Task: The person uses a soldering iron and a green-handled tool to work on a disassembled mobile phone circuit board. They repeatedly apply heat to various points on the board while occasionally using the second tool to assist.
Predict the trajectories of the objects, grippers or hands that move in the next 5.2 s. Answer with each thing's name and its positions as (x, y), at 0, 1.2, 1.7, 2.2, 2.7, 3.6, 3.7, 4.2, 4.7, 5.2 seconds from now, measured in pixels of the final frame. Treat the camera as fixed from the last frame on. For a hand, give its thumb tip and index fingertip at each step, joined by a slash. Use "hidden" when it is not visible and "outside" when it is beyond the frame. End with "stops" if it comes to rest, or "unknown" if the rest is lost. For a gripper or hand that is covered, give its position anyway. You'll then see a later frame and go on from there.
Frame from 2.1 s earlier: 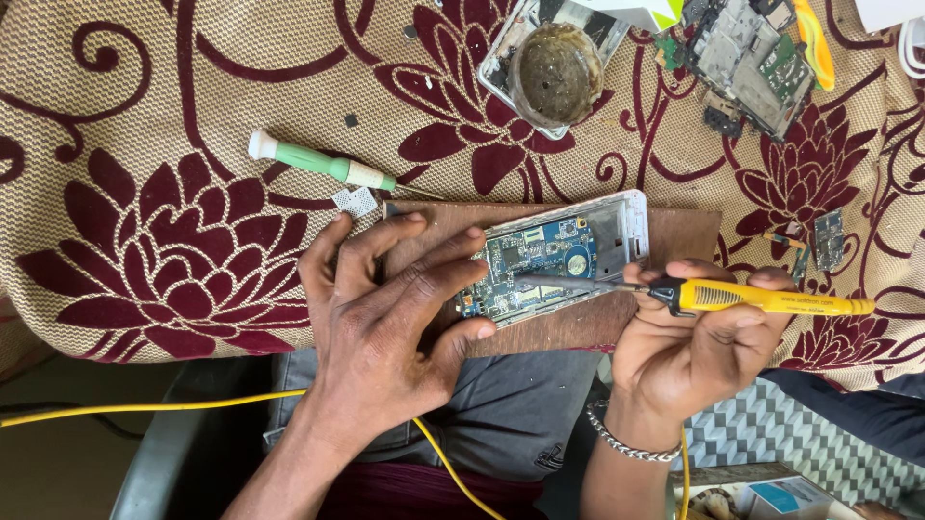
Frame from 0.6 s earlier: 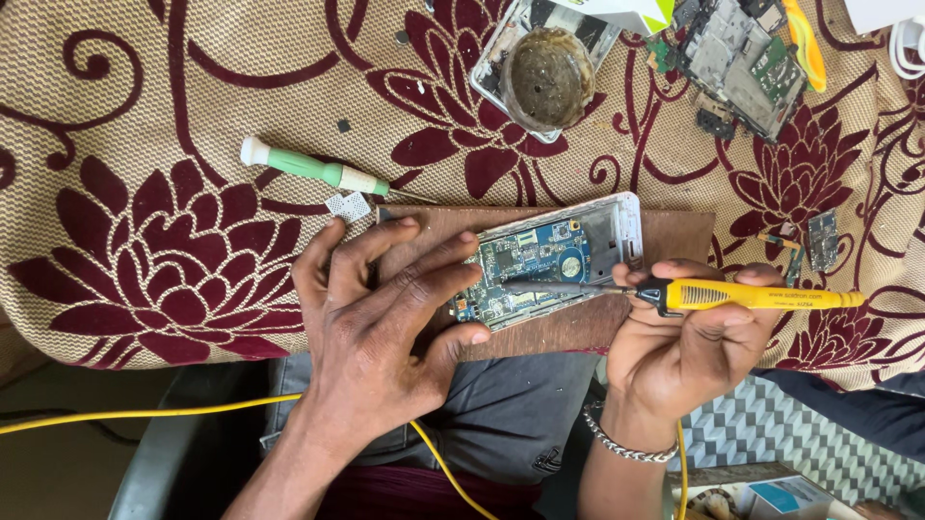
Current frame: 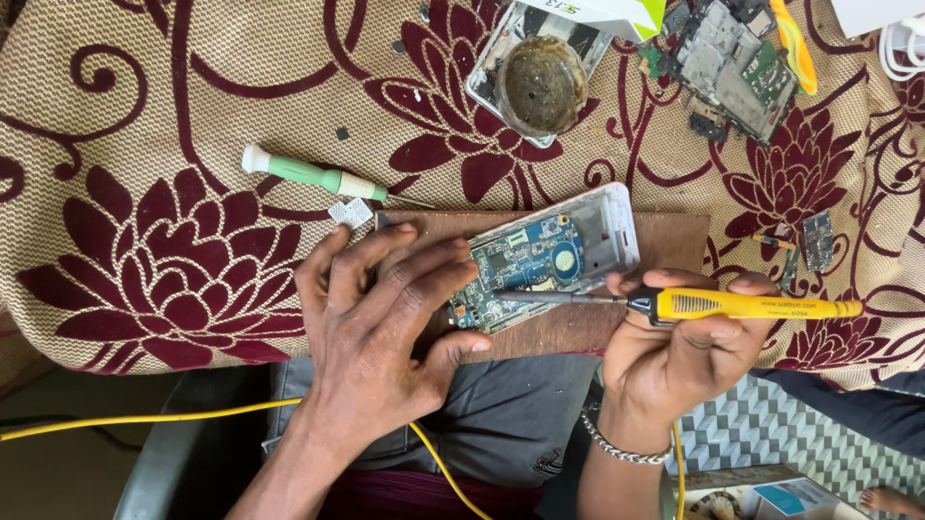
yellow soldering iron: (682, 303) (711, 294) (722, 314) (729, 308) (729, 310) (722, 310) (723, 312) (733, 329) (723, 361) (724, 336)
opened phone with blue circuit board: (541, 260) (534, 248) (535, 282) (526, 283) (511, 294) (498, 288) (495, 288) stops
left hand: (493, 346)/(469, 272) (449, 285)/(541, 217) (485, 297)/(549, 244) (513, 340)/(472, 236) (502, 352)/(492, 252) (507, 345)/(479, 260) (505, 345)/(478, 259) (506, 353)/(479, 265) stops
right hand: (731, 329)/(727, 297) (779, 320)/(763, 284) (793, 335)/(771, 300) (792, 333)/(787, 300) (797, 334)/(778, 303) (782, 333)/(773, 296) (776, 335)/(769, 301) (782, 330)/(796, 316) (776, 366)/(813, 363) (785, 332)/(786, 327)

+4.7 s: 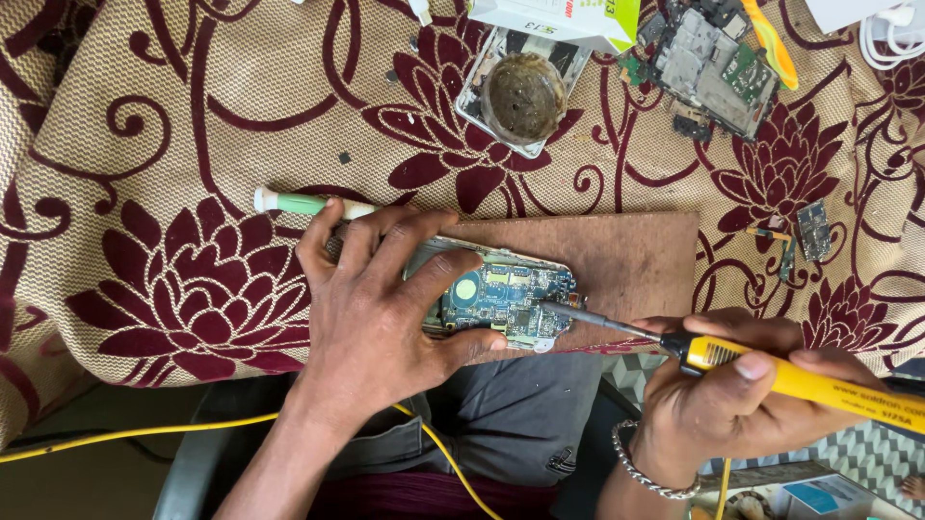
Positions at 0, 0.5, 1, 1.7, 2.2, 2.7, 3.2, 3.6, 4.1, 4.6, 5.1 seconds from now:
yellow soldering iron: (715, 355) (719, 332) (716, 307) (719, 319) (721, 325) (715, 326) (720, 320) (722, 335) (727, 365) (725, 363) (719, 337)
right hand: (764, 357)/(805, 354) (776, 324)/(780, 320) (773, 307)/(772, 285) (772, 321)/(774, 307) (772, 339)/(769, 317) (766, 342)/(758, 312) (777, 329)/(772, 306) (775, 341)/(789, 321) (788, 370)/(820, 364) (795, 368)/(840, 366) (781, 329)/(837, 322)

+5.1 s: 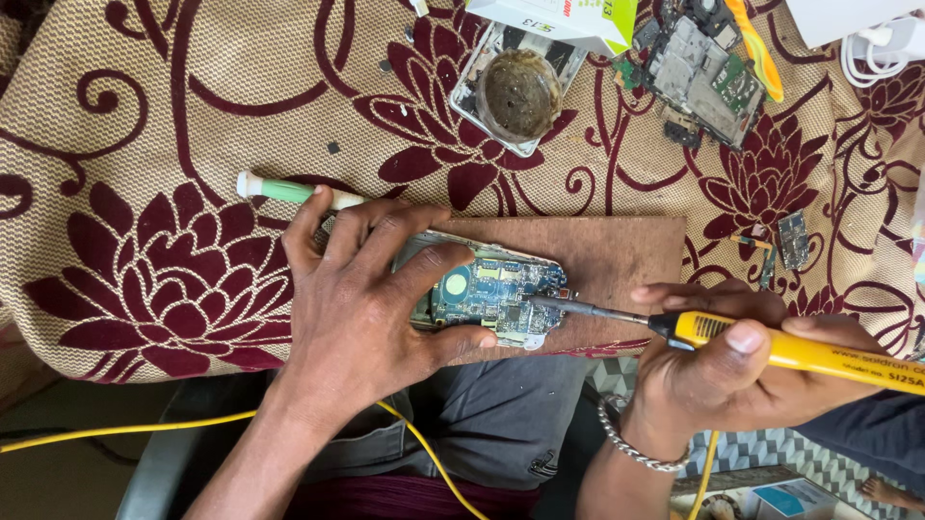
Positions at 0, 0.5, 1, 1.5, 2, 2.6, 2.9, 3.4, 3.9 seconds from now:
yellow soldering iron: (704, 331) (705, 343) (711, 354) (718, 345) (700, 302) (702, 321) (693, 363) (669, 399) (707, 337)
right hand: (764, 322)/(813, 317) (740, 357)/(794, 338) (727, 371)/(771, 352) (750, 347)/(751, 335) (744, 292)/(747, 282) (742, 310)/(758, 304) (732, 357)/(791, 370) (688, 397)/(773, 415) (754, 326)/(776, 317)

